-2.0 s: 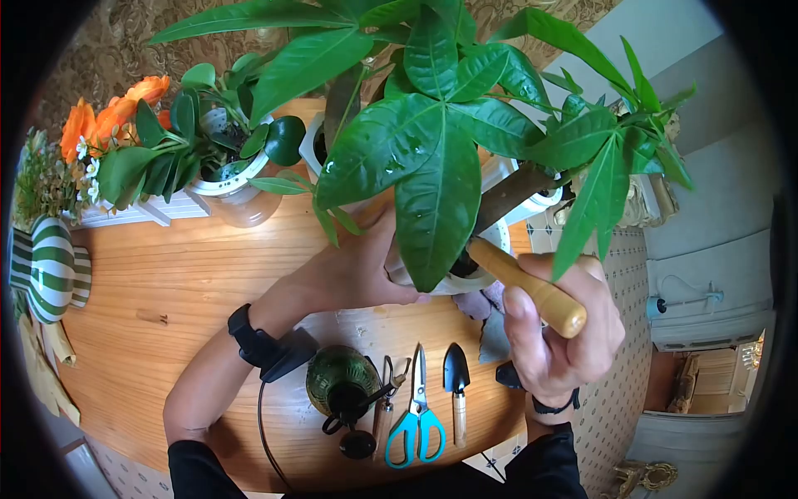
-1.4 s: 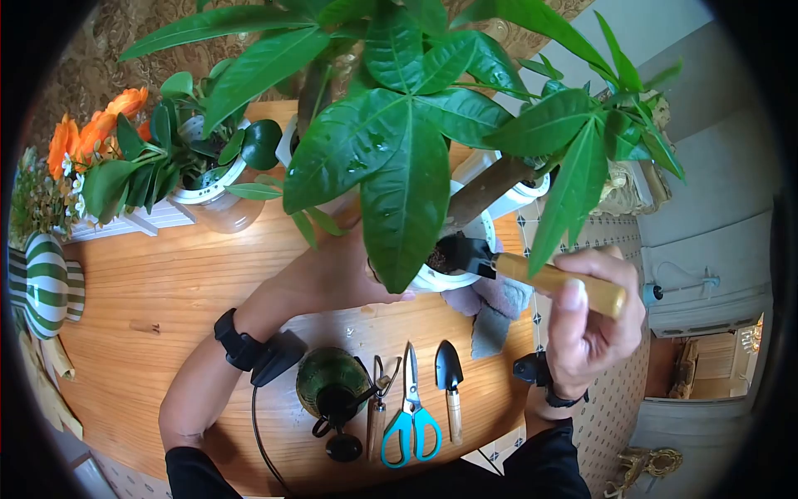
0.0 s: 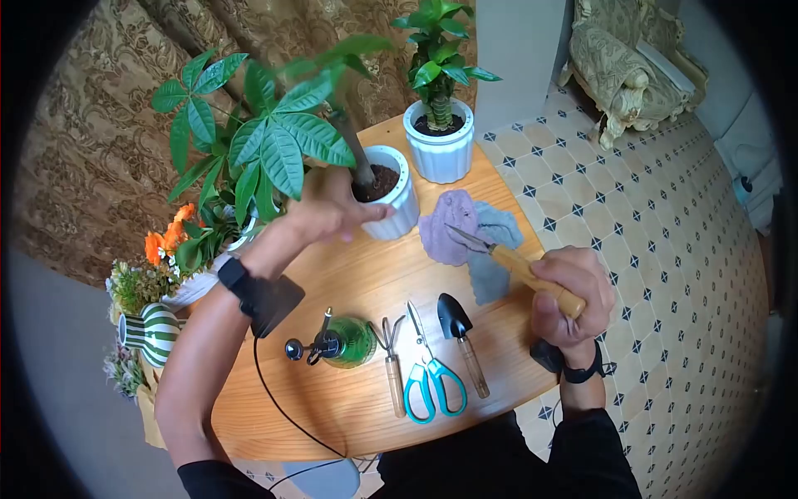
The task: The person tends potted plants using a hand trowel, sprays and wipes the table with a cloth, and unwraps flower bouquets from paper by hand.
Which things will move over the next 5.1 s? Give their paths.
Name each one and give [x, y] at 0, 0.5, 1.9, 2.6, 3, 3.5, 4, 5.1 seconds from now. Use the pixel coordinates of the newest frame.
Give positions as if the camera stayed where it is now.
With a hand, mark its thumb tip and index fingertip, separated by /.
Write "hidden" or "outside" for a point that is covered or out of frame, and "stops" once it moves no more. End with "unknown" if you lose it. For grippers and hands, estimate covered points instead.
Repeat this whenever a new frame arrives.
narrow hand trowel with wooden handle: [505, 258] [535, 230] [480, 79] [465, 75] [451, 93] [397, 96] [407, 82] [449, 104]
money tree in ribbed white pot: [380, 190] [371, 167] [362, 164] stops
left hand: [394, 210]/[359, 193] [388, 177]/[361, 180] [445, 147]/[416, 104] [438, 150]/[414, 98] [440, 150]/[412, 100] [427, 139]/[416, 118] [430, 152]/[429, 119] [430, 156]/[411, 100]
right hand: [529, 286]/[541, 263] [588, 251]/[579, 232] [475, 76]/[480, 74] [458, 70]/[477, 70] [460, 91]/[461, 76] [391, 103]/[400, 88] [399, 90]/[415, 82] [475, 119]/[466, 95]

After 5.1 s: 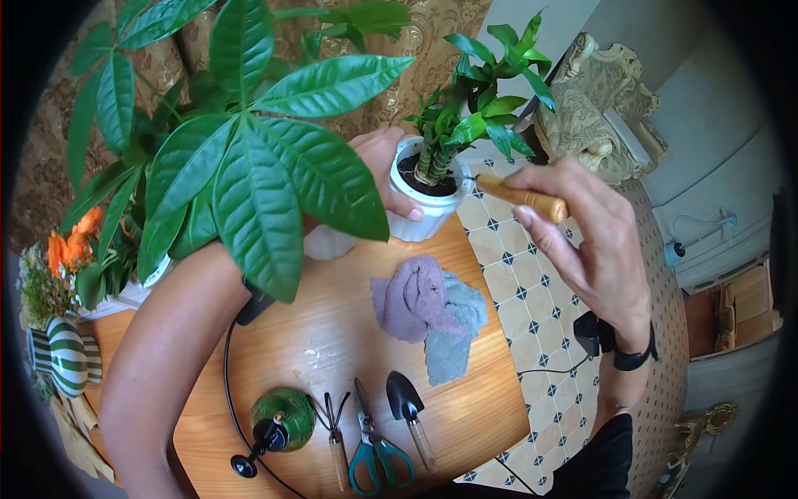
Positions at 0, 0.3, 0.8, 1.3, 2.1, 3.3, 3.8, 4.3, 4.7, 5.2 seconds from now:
narrow hand trowel with wooden handle: [496, 187] [525, 265] [468, 483] [420, 495] hidden [424, 496] [454, 489] [483, 481] [504, 494] outside
purple and grey cloths: [429, 312] [429, 312] [429, 312] [429, 313] [668, 316] [505, 271] [539, 449] [678, 328] [544, 388] [490, 422]
left hand: [418, 221]/[405, 136] [393, 240]/[387, 146] [469, 495]/[481, 460] [403, 461]/[420, 469] unknown
right hand: [524, 219]/[525, 185] [557, 297]/[560, 267] [473, 496]/[475, 492] [451, 324]/[466, 307] [707, 274]/[703, 263] [519, 297]/[501, 269] [559, 441]/[545, 445] [671, 333]/[685, 311] [566, 386]/[556, 379] [501, 420]/[476, 416]

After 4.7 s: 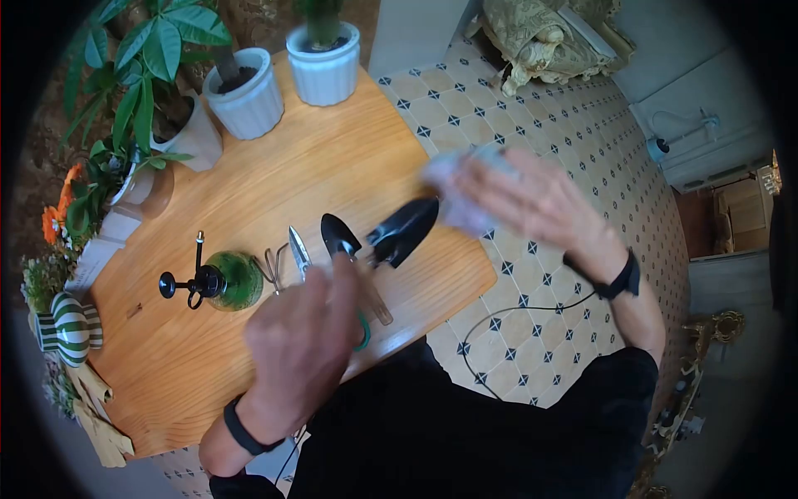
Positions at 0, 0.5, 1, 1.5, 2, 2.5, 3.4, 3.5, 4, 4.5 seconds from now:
narrow hand trowel with wooden handle: [380, 252] [335, 308] [343, 287] [304, 218] [393, 210] [376, 236] [379, 246] stops
purple and grey cloths: [464, 187] [428, 250] [382, 131] [350, 145] stops
green glass spray bottle: [229, 281] [229, 281] [229, 281] [229, 281] [229, 281] [229, 281] [219, 286] [211, 288] [239, 257] [295, 227]
left hand: [339, 288]/[335, 266] [324, 341]/[313, 311] [338, 329]/[329, 309] [302, 252]/[345, 249] [317, 373]/[321, 366] [302, 356]/[283, 336] [238, 300]/[183, 261] [228, 293]/[166, 267] [273, 268]/[186, 243] [329, 262]/[212, 209]
right hand: [499, 193]/[473, 173] [447, 254]/[409, 241] [422, 140]/[371, 117] [395, 251]/[377, 200] [427, 259]/[420, 229] [414, 278]/[419, 258] [211, 316]/[168, 279] [205, 319]/[148, 288] [204, 278]/[164, 215] [288, 188]/[280, 151]

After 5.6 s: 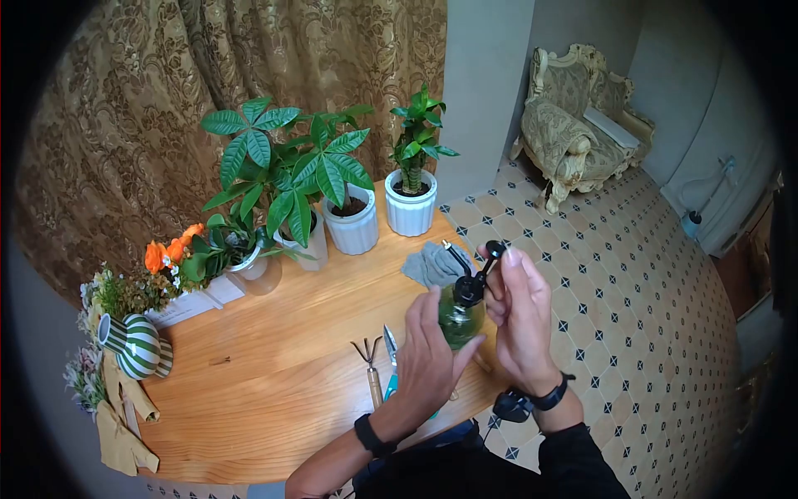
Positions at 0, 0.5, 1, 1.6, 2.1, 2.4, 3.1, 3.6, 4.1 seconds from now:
green glass spray bottle: [460, 314] [522, 268] [540, 143] [541, 135] [534, 135] [529, 131] [529, 133] [528, 141] [469, 134]
left hand: [474, 340]/[432, 291] [306, 402]/[290, 381] unknown
right hand: [513, 249]/[486, 255] [544, 181]/[551, 208] [521, 43]/[538, 66] [518, 38]/[529, 57] [501, 44]/[503, 63] [494, 42]/[505, 64] [482, 39]/[510, 67] [484, 46]/[515, 72] [426, 16]/[434, 41]

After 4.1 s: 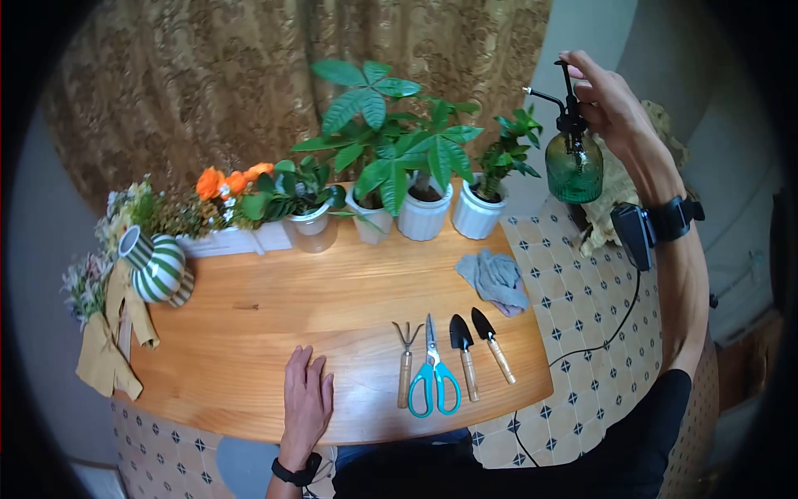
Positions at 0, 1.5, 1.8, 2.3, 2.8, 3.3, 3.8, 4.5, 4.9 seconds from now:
green glass spray bottle: [574, 165] [466, 157] [372, 175] [357, 237] [341, 227] [316, 220] [287, 213] [200, 197] [174, 197]
left hand: [327, 378]/[321, 361] [329, 382]/[318, 362] [315, 382]/[308, 363] [247, 372]/[242, 360] [257, 377]/[248, 360] stops
right hand: [570, 53]/[567, 75] [454, 23]/[478, 51] [352, 23]/[366, 47] [320, 147]/[345, 145] [309, 141]/[337, 139] [283, 142]/[305, 148] [252, 132]/[270, 153] [151, 138]/[171, 144] [131, 148]/[148, 153]

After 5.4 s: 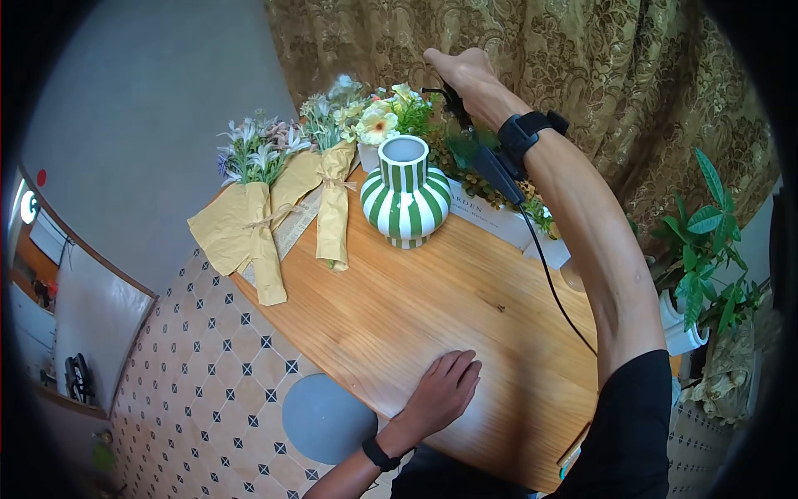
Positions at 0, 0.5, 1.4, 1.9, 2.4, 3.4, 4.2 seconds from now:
green glass spray bottle: [470, 143] [515, 220] [577, 380] [575, 389] stops

